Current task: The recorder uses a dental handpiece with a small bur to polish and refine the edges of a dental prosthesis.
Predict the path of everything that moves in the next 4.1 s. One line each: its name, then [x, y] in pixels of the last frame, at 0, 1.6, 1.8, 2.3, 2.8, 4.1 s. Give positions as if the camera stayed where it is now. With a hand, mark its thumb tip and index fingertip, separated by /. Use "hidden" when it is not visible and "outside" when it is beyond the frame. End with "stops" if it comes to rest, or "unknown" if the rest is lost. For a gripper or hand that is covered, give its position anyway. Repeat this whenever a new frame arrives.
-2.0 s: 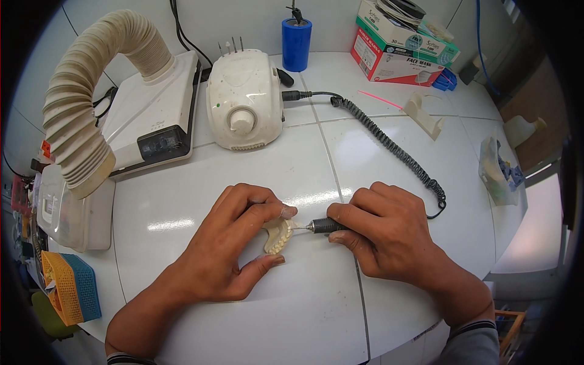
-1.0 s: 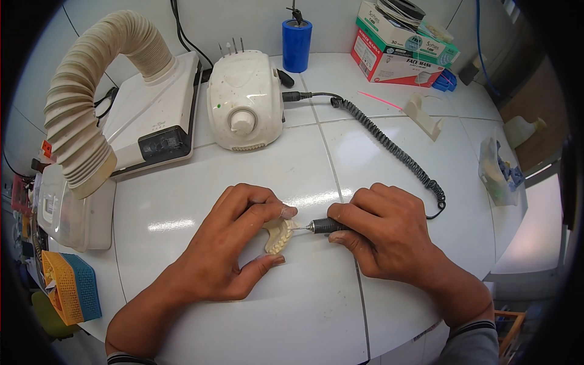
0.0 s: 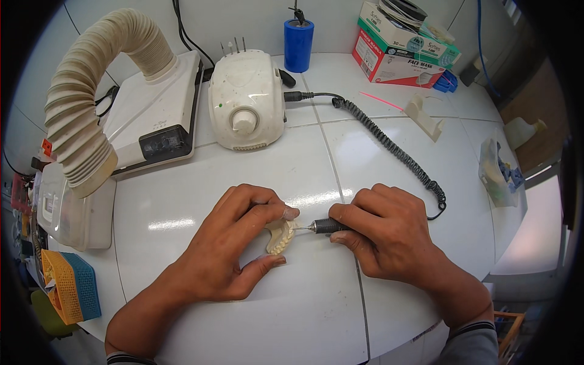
cream dental prosthesis model: [281, 236] [279, 237] [282, 234] [258, 211] [266, 214] [201, 230]
black corded dental handpiece: [329, 226] hidden [332, 223] [318, 199] [316, 195] [323, 199]
left hand: [275, 261]/[292, 216] [273, 263]/[290, 216] [275, 258]/[292, 214] [251, 230]/[270, 190] [254, 231]/[282, 190] [202, 254]/[178, 213]

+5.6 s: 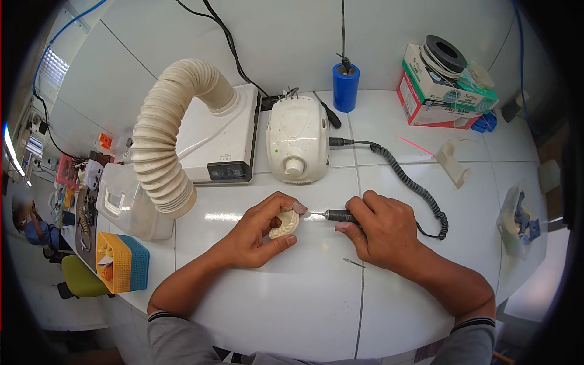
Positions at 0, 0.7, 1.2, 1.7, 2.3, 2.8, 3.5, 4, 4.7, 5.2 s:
cream dental prosthesis model: [287, 224] [292, 229] [298, 234] [300, 234] [298, 239] [300, 247] stops
black corded dental handpiece: [341, 215] [335, 228] [342, 228] [346, 227] [345, 229] [348, 239] stops
left hand: [293, 240]/[302, 212] [305, 246]/[304, 211] [314, 257]/[308, 216] [316, 254]/[309, 217] [314, 264]/[304, 222] [306, 268]/[301, 224] [306, 271]/[308, 231] stops
right hand: [336, 227]/[356, 214] [330, 237]/[349, 227] [337, 237]/[356, 228] [339, 236]/[358, 227] [339, 238]/[359, 228] [342, 247]/[364, 236] stops

